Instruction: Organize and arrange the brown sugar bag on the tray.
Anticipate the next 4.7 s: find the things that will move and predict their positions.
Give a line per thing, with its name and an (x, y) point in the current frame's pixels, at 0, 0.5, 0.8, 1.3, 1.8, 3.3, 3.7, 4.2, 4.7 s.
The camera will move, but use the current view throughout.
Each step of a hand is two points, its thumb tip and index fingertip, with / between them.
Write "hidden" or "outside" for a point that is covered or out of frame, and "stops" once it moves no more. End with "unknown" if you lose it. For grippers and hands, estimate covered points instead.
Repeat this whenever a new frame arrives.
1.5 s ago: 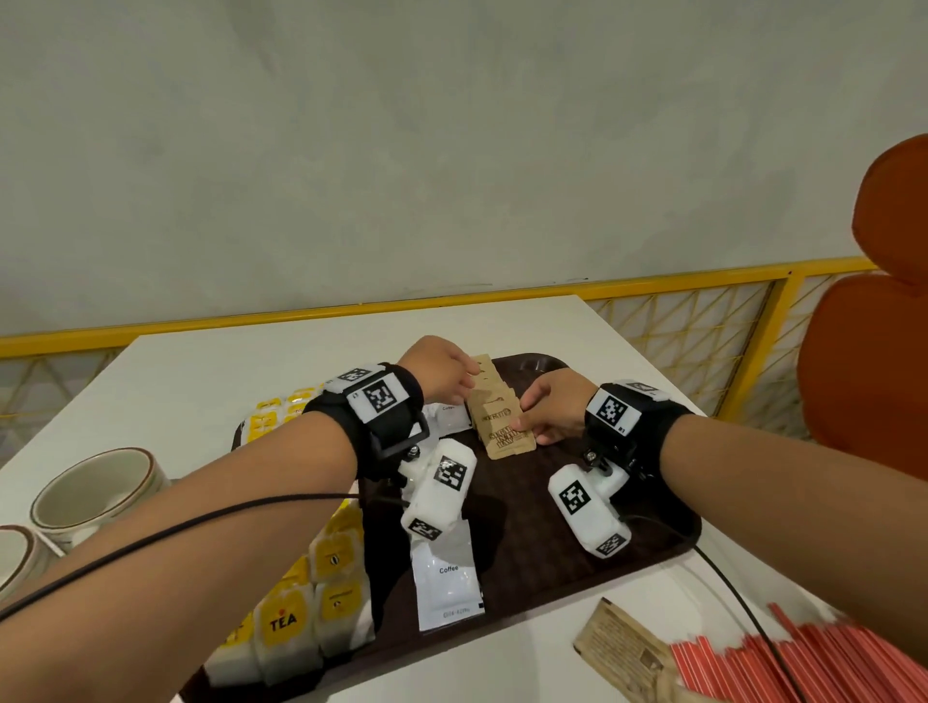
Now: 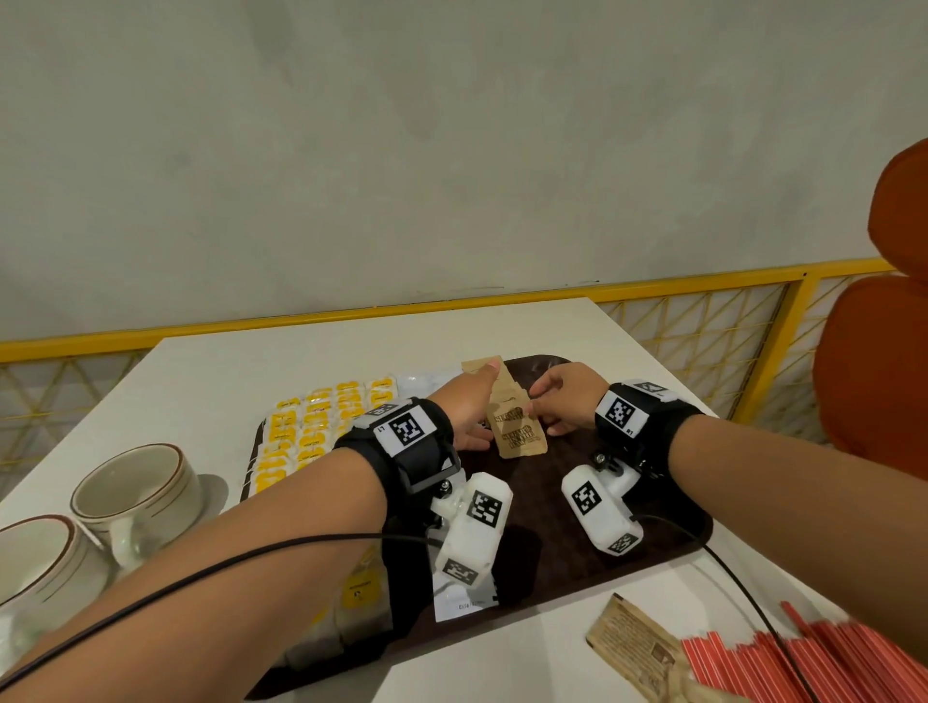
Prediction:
left hand: (495, 359)/(494, 389) (483, 363)/(481, 384) (481, 361)/(473, 383) (489, 371)/(492, 388) (482, 370)/(481, 390) (447, 366)/(466, 390) (422, 471)/(429, 484) (432, 489)/(434, 500) (408, 457)/(435, 481)
right hand: (526, 408)/(530, 398) (528, 422)/(541, 415) (539, 427)/(542, 411) (534, 427)/(535, 414) (533, 420)/(532, 409) (541, 412)/(540, 396) (502, 539)/(480, 501) (478, 556)/(470, 507) (458, 531)/(458, 487)

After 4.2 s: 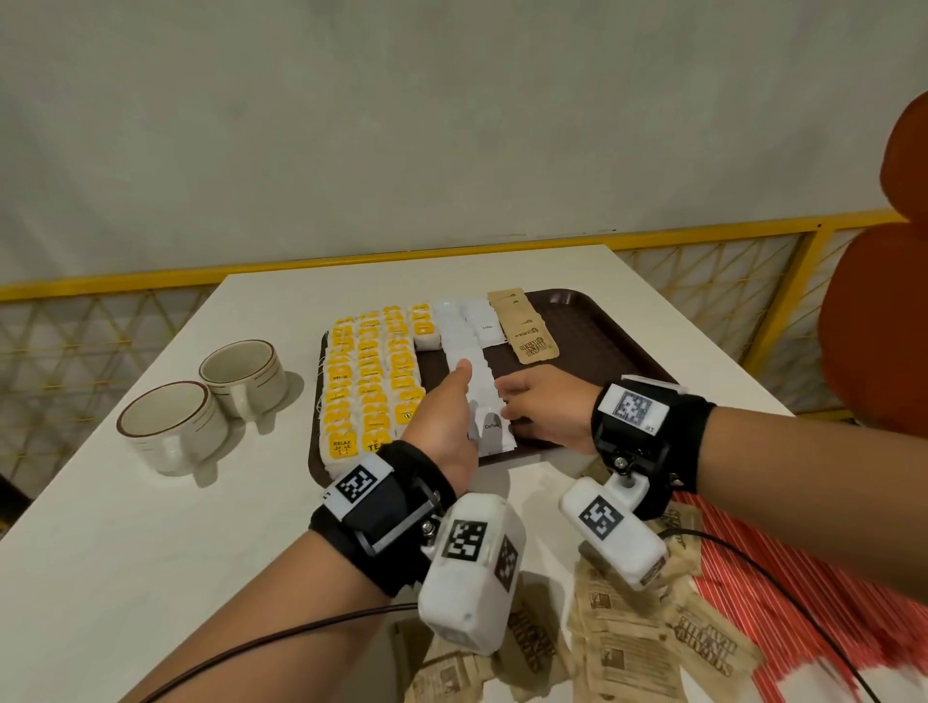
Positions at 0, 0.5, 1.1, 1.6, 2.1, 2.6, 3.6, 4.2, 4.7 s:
small stack of brown sugar packets: (531, 638) (531, 638) (531, 638) (518, 618) (509, 583) (494, 582) (488, 580) (473, 538) (436, 460)
bunch of brown sugar packets: (679, 533) (679, 533) (679, 533) (628, 551) (615, 526) outside (576, 640) (551, 585) (541, 477)
left hand: (469, 361)/(468, 382) (451, 338)/(469, 367) (510, 538)/(514, 522) (517, 617)/(497, 566) (509, 579)/(499, 548) (500, 574)/(491, 547) (497, 572)/(483, 548) (477, 530)/(465, 511) (428, 462)/(421, 443)
right hand: (502, 418)/(495, 391) (487, 402)/(485, 378) (662, 555)/(601, 490) (643, 553)/(568, 471) (611, 512)/(589, 471) (651, 692)/(576, 618) (590, 625)/(530, 537) (556, 567)/(539, 526) (525, 439)/(504, 415)

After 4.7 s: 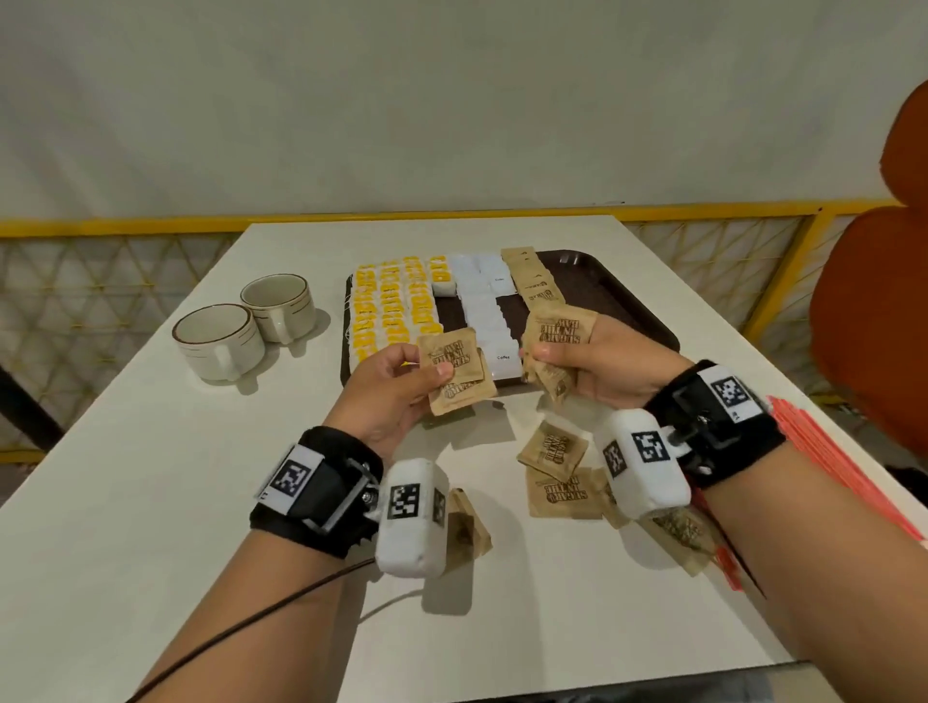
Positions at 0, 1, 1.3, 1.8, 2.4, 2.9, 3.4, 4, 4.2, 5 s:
small stack of brown sugar packets: (457, 370) (423, 359) (427, 357) (447, 379) (482, 433) (461, 393) (439, 378) (437, 386) (453, 386) (447, 392)
bunch of brown sugar packets: (555, 345) (535, 367) (540, 363) (539, 368) (518, 388) (541, 378) (533, 398) (501, 383) (503, 421) (503, 381)
left hand: (451, 368)/(443, 357) (422, 368)/(434, 336) (436, 376)/(424, 341) (438, 360)/(459, 364) (475, 363)/(533, 418) (456, 366)/(482, 359) (462, 368)/(478, 356) (478, 377)/(484, 371) (496, 383)/(504, 386) (479, 371)/(485, 367)
right hand: (536, 350)/(518, 333) (529, 375)/(505, 355) (534, 367)/(513, 343) (531, 375)/(509, 355) (501, 408)/(470, 387) (527, 385)/(499, 369) (520, 399)/(494, 385) (503, 384)/(488, 372) (500, 413)/(480, 402) (515, 387)/(496, 356)

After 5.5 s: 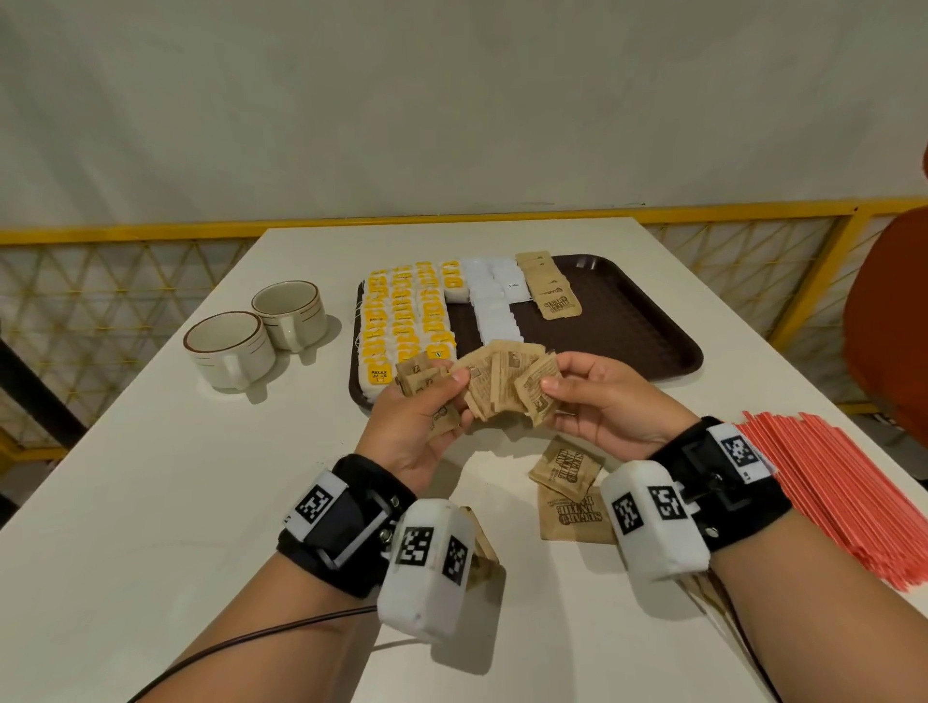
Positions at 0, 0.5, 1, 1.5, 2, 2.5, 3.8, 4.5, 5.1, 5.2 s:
small stack of brown sugar packets: (428, 391) (433, 401) (451, 415) (453, 385) (443, 398) (461, 422) (452, 410) (455, 412) (466, 414) (469, 409)
bunch of brown sugar packets: (510, 380) (540, 374) (519, 420) (502, 443) (509, 398) (504, 396) (516, 375) (516, 365) hidden hidden
left hand: (464, 371)/(455, 366) (458, 370)/(461, 365) (478, 383)/(499, 387) (480, 369)/(484, 353) (484, 384)/(482, 371) (491, 384)/(514, 393) (464, 354)/(481, 376) (454, 344)/(494, 375) (449, 342)/(513, 372) (451, 344)/(512, 372)
right hand: (543, 385)/(526, 373) (555, 373)/(544, 324) (525, 401)/(498, 387) (506, 435)/(478, 415) (527, 387)/(518, 358) (504, 402)/(496, 384) (527, 390)/(534, 373) (524, 359)/(520, 336) (464, 464)/(435, 373) (461, 449)/(443, 381)

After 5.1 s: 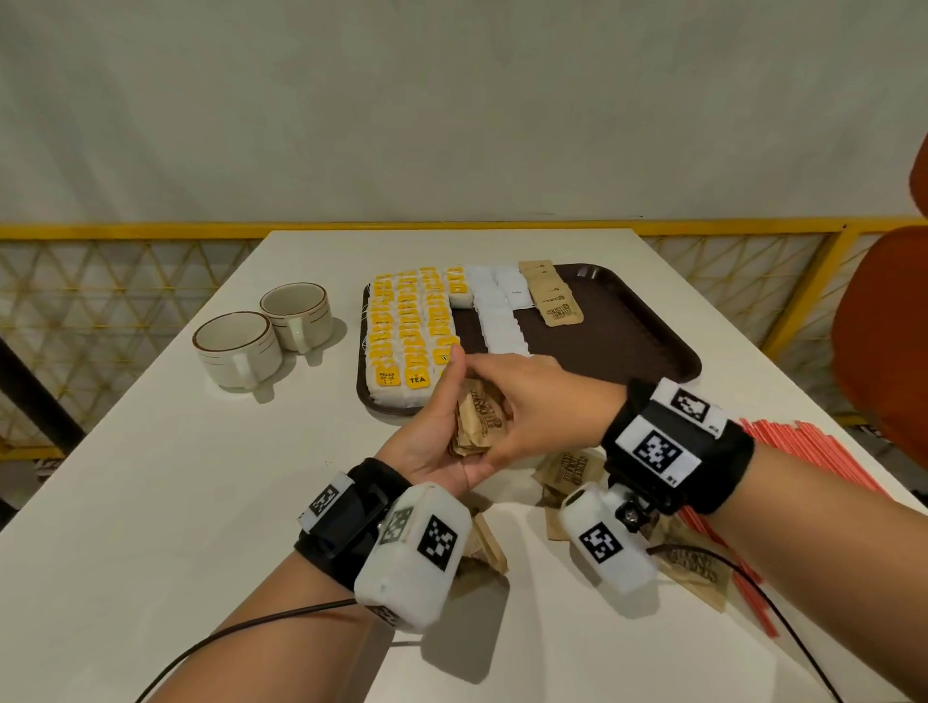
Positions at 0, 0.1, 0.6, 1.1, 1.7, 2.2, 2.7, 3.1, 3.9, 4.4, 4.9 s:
small stack of brown sugar packets: (477, 416) (480, 411) (473, 409) (480, 422) (443, 288) (536, 263) (539, 261) (542, 259) (538, 290) stops
left hand: (463, 345)/(524, 376) (465, 347)/(521, 376) (512, 406)/(520, 397) (512, 398)/(537, 412) (486, 296)/(473, 302) (547, 296)/(546, 283) (543, 301)/(542, 303) (544, 269)/(540, 275) (555, 321)/(561, 303) stops
right hand: (474, 465)/(446, 375) (471, 450)/(453, 383) (490, 434)/(462, 376) (497, 423)/(485, 410) (580, 309)/(571, 298) (578, 299)/(573, 288) (571, 319)/(565, 305) (583, 324)/(584, 298) (591, 330)/(596, 310) (588, 324)/(591, 309) (590, 331)/(596, 318)

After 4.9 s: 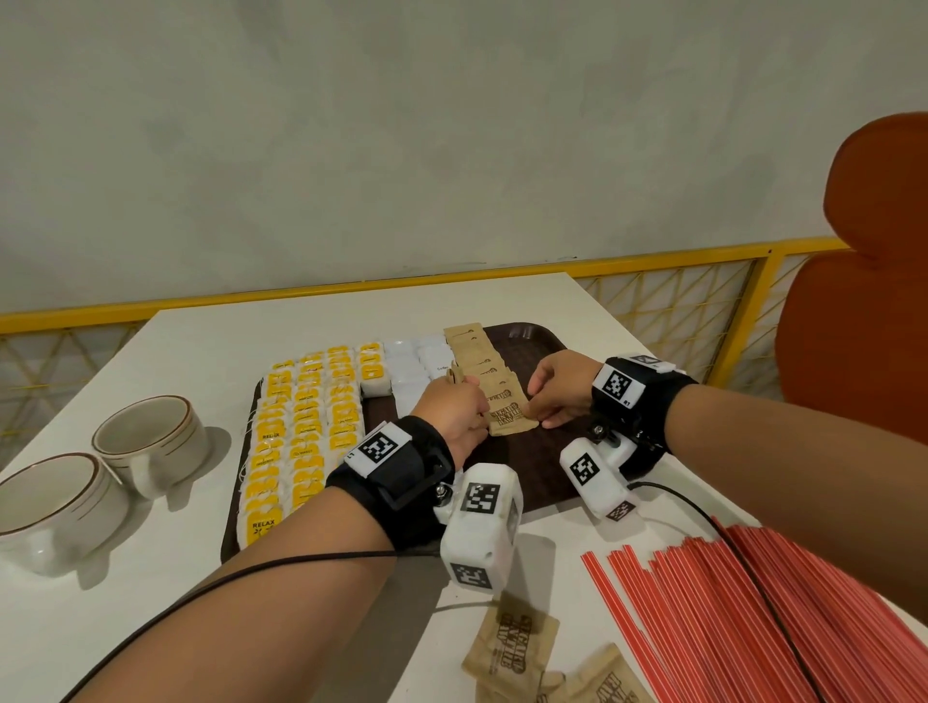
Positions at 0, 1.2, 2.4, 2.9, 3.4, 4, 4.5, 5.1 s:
small stack of brown sugar packets: (455, 375) (457, 375) (460, 379) (470, 373) (499, 382) (509, 371) (525, 389) (526, 415)
bunch of brown sugar packets: (508, 412) (508, 412) (505, 409) (519, 435) stops
left hand: (481, 412)/(487, 386) (482, 410)/(481, 384) (483, 399)/(481, 378) (486, 334)/(503, 315) (488, 371)/(481, 366) (484, 369)/(473, 376) (505, 389)/(510, 379) (491, 398)/(495, 402)
right hand: (526, 415)/(531, 400) (534, 424)/(536, 389) (523, 400)/(527, 390) (477, 381)/(463, 368) (500, 394)/(492, 370) (559, 373)/(561, 363) (545, 392)/(555, 383) (545, 415)/(551, 408)

